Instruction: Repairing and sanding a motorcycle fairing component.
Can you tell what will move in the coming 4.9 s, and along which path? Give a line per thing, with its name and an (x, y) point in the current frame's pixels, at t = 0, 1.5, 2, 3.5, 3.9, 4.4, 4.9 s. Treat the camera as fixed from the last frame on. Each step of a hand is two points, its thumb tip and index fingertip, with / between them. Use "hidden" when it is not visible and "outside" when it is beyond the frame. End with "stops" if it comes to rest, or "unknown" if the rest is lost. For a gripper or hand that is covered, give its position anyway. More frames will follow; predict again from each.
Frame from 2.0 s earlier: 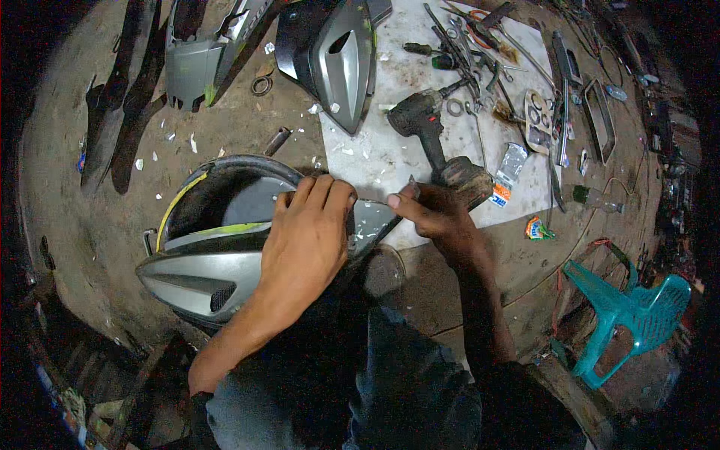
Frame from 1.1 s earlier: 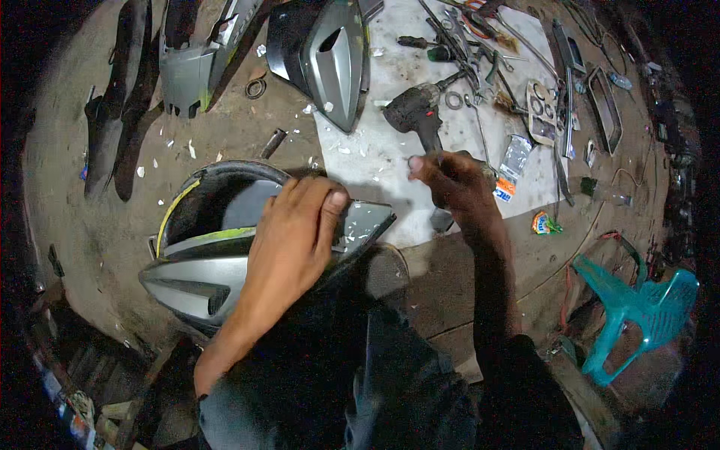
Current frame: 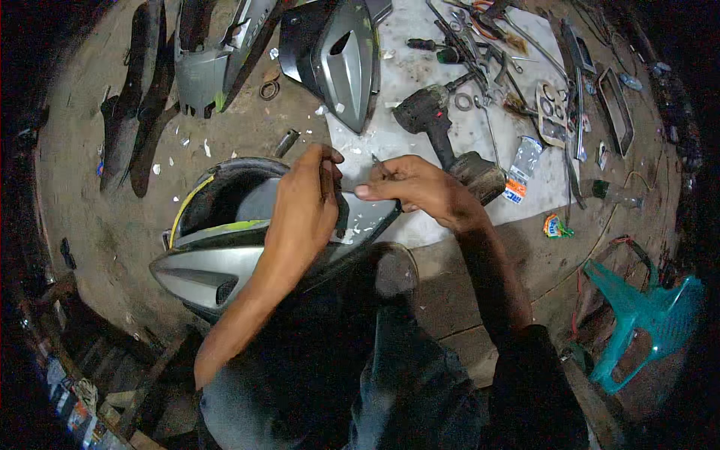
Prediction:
grey motorcycle fairing with peeling paint: (276, 259) (274, 252) (274, 251) (279, 251) (271, 260) (250, 278) (248, 219)
thin metal scraper blade: (351, 192) (353, 189) hidden (416, 186) (391, 181) hidden hidden
left hand: (330, 166)/(331, 162) (328, 162)/(335, 156) (335, 171)/(341, 157) (292, 178)/(287, 150) (241, 227)/(235, 220) (243, 222)/(221, 242) (291, 164)/(253, 165)
right hand: (360, 190)/(378, 206) (361, 195)/(376, 187) (389, 202)/(389, 194) (395, 204)/(394, 193) (366, 197)/(388, 190) (387, 255)/(400, 262) (352, 296)/(373, 304)

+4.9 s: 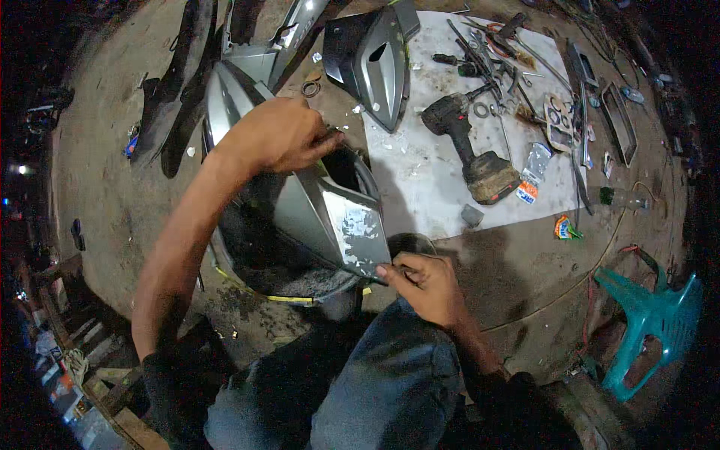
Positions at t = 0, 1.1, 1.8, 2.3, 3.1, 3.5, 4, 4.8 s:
thin metal scraper blade: hidden hidden (401, 231) (398, 208) (385, 218) (388, 212) (382, 211) (388, 214)
left hand: (337, 140)/(299, 141) (149, 164)/(169, 137) (256, 157)/(267, 123) (289, 117)/(275, 93) (279, 116)/(268, 92) stops
right hand: (383, 268)/(401, 279) (411, 200)/(407, 199) (400, 214)/(397, 204) (395, 223)/(393, 202) (394, 219)/(380, 202) (394, 214)/(382, 199) (388, 211)/(378, 199) (396, 215)/(382, 201)

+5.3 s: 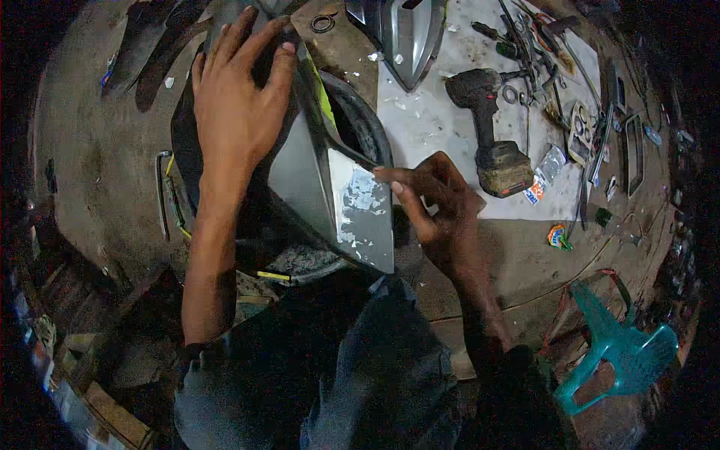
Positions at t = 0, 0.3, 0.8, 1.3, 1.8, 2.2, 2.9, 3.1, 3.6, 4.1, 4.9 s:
thin metal scraper blade: (388, 184) (408, 182) (405, 186) (393, 193) (402, 213) (398, 219) (393, 191) (397, 195) (399, 198) (387, 196) (389, 198)
left hand: (287, 46)/(282, 18) (290, 46)/(284, 20) (302, 57)/(299, 30) (299, 50)/(300, 30) (289, 53)/(291, 32) unknown
right hand: (398, 186)/(384, 170) (416, 185)/(403, 167) (413, 187)/(402, 166) (408, 206)/(401, 180) (413, 221)/(418, 207) (396, 224)/(407, 203) (394, 198)/(401, 176) (394, 200)/(402, 176) (397, 192)/(397, 179) (380, 187)/(383, 174) (389, 193)/(387, 178)

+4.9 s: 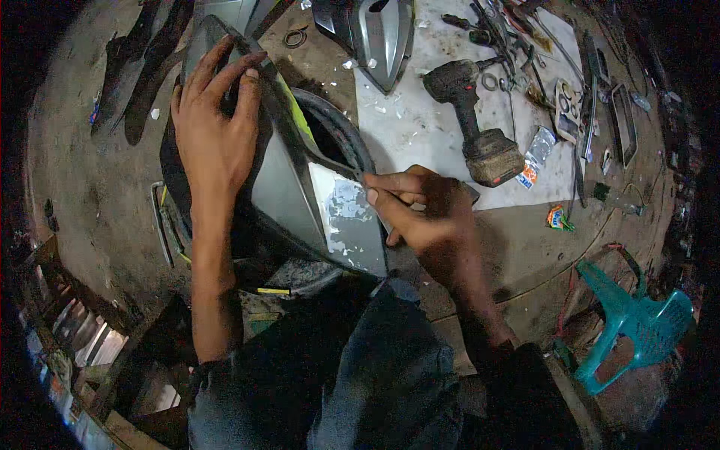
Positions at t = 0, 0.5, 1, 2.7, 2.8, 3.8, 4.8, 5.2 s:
thin metal scraper blade: (374, 202) (360, 187) (348, 171) (344, 169) (343, 170) (365, 186) (339, 169) (359, 175)
right hand: (373, 197)/(370, 183) (362, 192)/(362, 177) (355, 183)/(358, 172) (354, 184)/(358, 167) (351, 185)/(356, 168) (375, 205)/(378, 188) (344, 187)/(346, 169) (368, 189)/(370, 174)

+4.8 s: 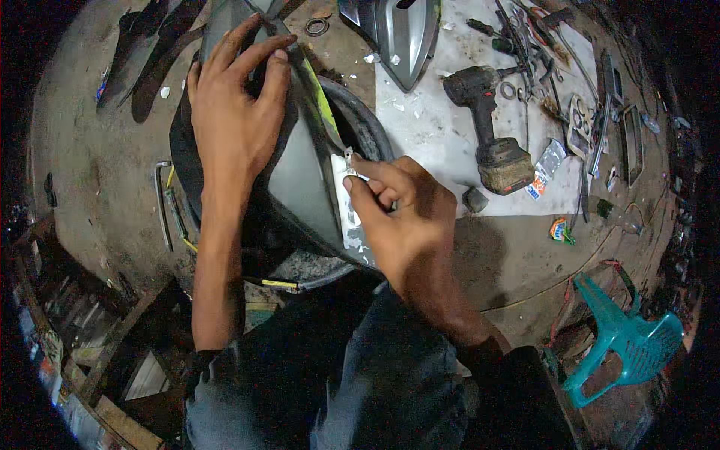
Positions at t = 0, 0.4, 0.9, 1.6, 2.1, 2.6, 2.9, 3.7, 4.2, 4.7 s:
grey motorcycle fairing with peeling paint: (286, 146) hidden hidden (282, 146) (268, 148) (278, 149) (275, 149) (292, 161) stops
thin metal scraper blade: (353, 165) (374, 173) (358, 171) (336, 168) (394, 196) (499, 178) (451, 174) (460, 205) (457, 185) (453, 168)
right hand: (357, 185)/(361, 166) (382, 188)/(385, 173) (369, 179)/(368, 169) (345, 188)/(346, 175) (393, 208)/(395, 195) (497, 187)/(491, 180) (465, 182)/(452, 178) (455, 174)/(451, 169) (440, 172)/(425, 181) (463, 170)/(449, 163)

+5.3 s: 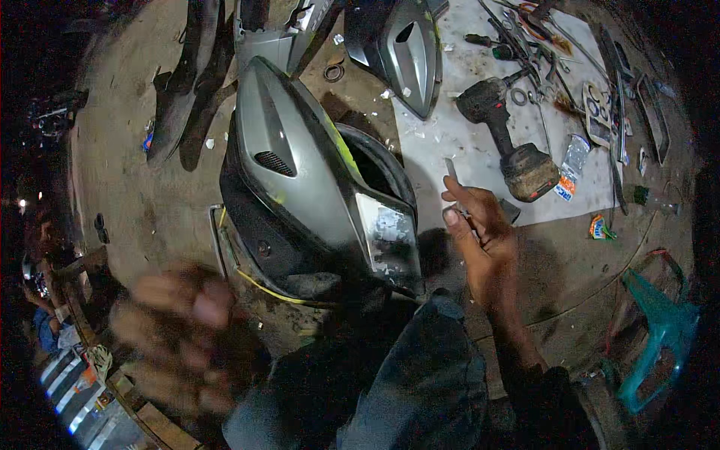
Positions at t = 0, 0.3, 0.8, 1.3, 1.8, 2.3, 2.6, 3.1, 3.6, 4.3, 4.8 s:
grey motorcycle fairing with peeling paint: (313, 189) (315, 189) (295, 194) (208, 147) hidden outside (308, 445) outside outside outside outside
thin metal scraper blade: (457, 191) (455, 187) (431, 159) outside hidden (598, 400) (523, 365) (430, 329) (412, 319) (402, 310) (396, 319)
left hand: (228, 313)/(234, 278) (198, 377)/(199, 339) outside unknown
right hand: (453, 215)/(452, 184) (433, 234)/(448, 188) (414, 216)/(425, 144) (418, 82)/outside unknown

